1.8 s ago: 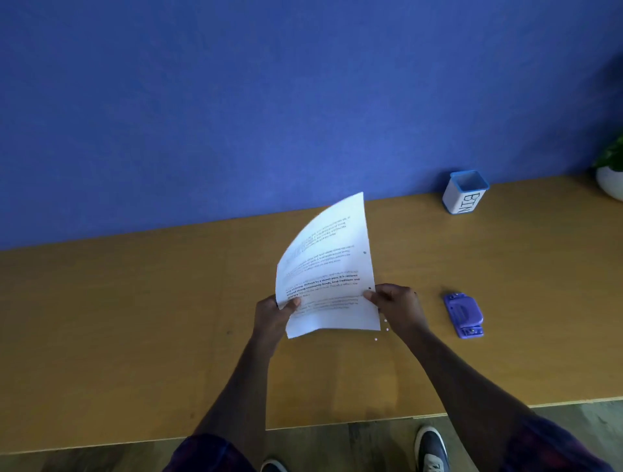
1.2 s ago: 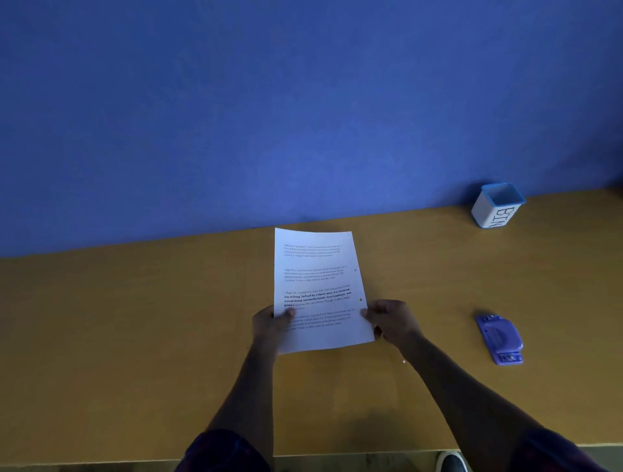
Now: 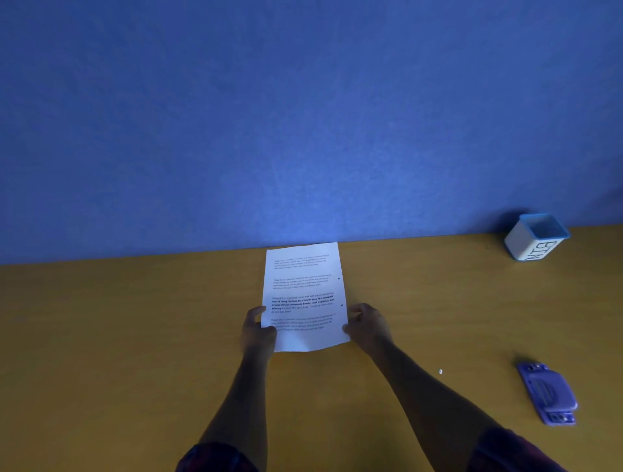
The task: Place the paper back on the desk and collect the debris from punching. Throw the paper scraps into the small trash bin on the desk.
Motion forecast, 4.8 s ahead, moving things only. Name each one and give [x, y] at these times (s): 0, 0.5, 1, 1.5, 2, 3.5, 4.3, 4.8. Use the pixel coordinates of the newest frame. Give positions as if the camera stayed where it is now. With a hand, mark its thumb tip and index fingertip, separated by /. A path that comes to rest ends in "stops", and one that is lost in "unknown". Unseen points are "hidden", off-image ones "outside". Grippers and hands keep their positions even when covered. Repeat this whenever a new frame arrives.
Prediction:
left hand: [265, 333]/[266, 309] [268, 341]/[264, 322] [290, 352]/[274, 334] [289, 353]/[276, 335] [326, 382]/[325, 373] [439, 421]/[440, 417] [500, 288]/[507, 281] [533, 225]/[547, 226]
right hand: [347, 328]/[350, 311] [346, 342]/[352, 323] [347, 355]/[343, 342] [348, 357]/[343, 333] [372, 396]/[368, 393] [456, 418]/[458, 418] [564, 286]/[560, 281] [578, 227]/[571, 226]

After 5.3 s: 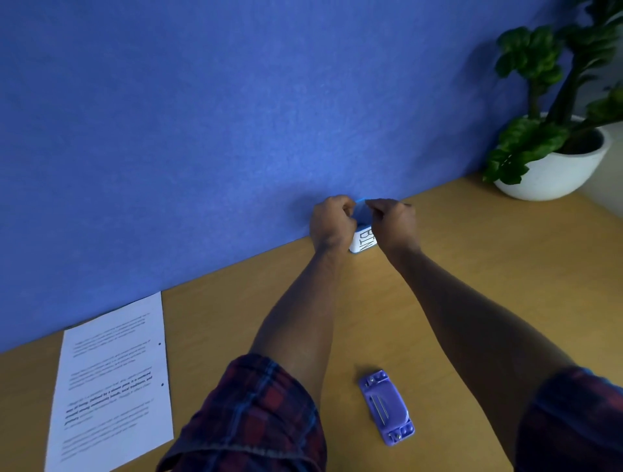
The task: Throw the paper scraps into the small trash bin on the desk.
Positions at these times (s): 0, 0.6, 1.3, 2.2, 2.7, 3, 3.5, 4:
tiny white paper scrap: [281, 423] [281, 423] [281, 423] hidden hidden hidden [269, 402] [301, 276]
left hand: [341, 217]/[352, 210] [303, 289]/[295, 302] [271, 436]/[269, 434] [278, 431]/[280, 432] [270, 435]/[270, 425] [266, 431]/[263, 435] [273, 402]/[274, 402] [302, 273]/[301, 279]
right hand: [384, 215]/[377, 222] [335, 313]/[329, 314] [292, 458]/[295, 452] [291, 466]/[284, 454] [297, 447]/[296, 438] [305, 440]/[305, 437] [301, 424]/[299, 419] [320, 277]/[317, 275]

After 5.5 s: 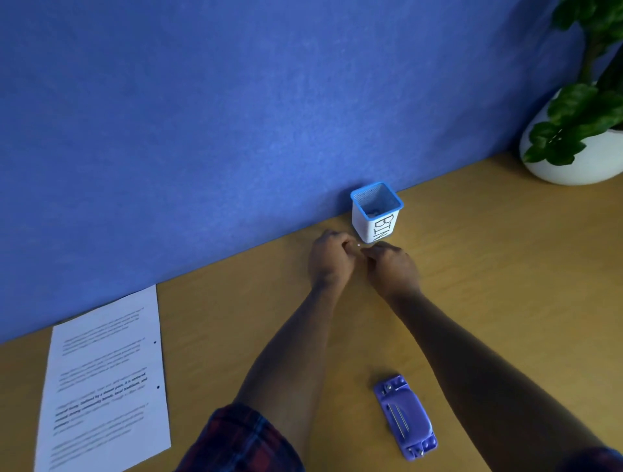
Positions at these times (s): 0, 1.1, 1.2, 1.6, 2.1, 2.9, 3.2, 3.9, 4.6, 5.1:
tiny white paper scrap: [291, 443] [291, 443] [291, 443] hidden hidden hidden hidden [309, 356] [318, 341] [318, 339]
left hand: [347, 248]/[353, 245] [307, 329]/[289, 334] [303, 358]/[285, 360] [290, 447]/[282, 422] [288, 454]/[283, 441] [287, 449]/[292, 444] [292, 445]/[292, 436] [308, 354]/[305, 354] [318, 340]/[307, 336] [318, 339]/[308, 338]
right hand: [372, 261]/[362, 258] [364, 265]/[364, 256] [363, 267]/[365, 257] [356, 291]/[362, 275] [356, 299]/[362, 293] [364, 298]/[364, 300] [362, 298]/[362, 299] [359, 283]/[354, 282] [360, 284]/[357, 276] [354, 284]/[358, 271]

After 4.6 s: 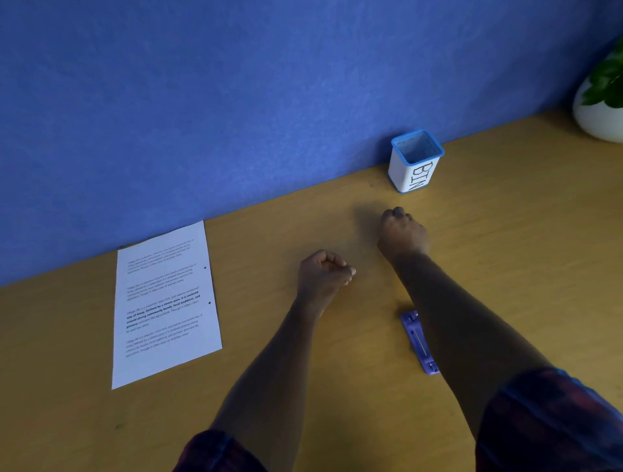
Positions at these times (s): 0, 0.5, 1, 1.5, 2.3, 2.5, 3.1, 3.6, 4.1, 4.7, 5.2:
tiny white paper scrap: [352, 273] [353, 273] [357, 261] [355, 264] [356, 264] [355, 262] [374, 195] [365, 227] stops
left hand: [352, 273]/[343, 269] [352, 273]/[344, 270] [355, 262]/[351, 258] [353, 263]/[349, 261] [355, 264]/[350, 261] [354, 264]/[350, 261] [371, 198]/[373, 193] [364, 225]/[367, 223] stops
right hand: [394, 229]/[391, 222] [388, 228]/[392, 218] [403, 219]/[396, 218] [389, 223]/[389, 220] [382, 230]/[389, 216] [392, 226]/[398, 218] [420, 165]/[410, 166] [386, 228]/[387, 225] [388, 231]/[389, 223] [387, 233]/[391, 222] [408, 196]/[399, 196]

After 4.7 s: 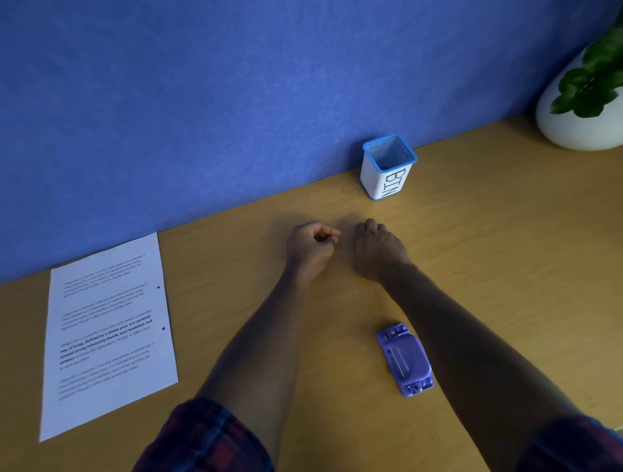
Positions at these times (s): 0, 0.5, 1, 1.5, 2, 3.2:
left hand: [335, 238]/[339, 235] [334, 236]/[339, 234] [335, 237]/[339, 234] [334, 235]/[339, 233] [336, 236]/[340, 234] [370, 148]/[375, 142]
right hand: [360, 242]/[363, 230] [381, 204]/[371, 204] [363, 235]/[364, 234] [357, 235]/[355, 225] [353, 247]/[358, 241] [419, 141]/[409, 134]

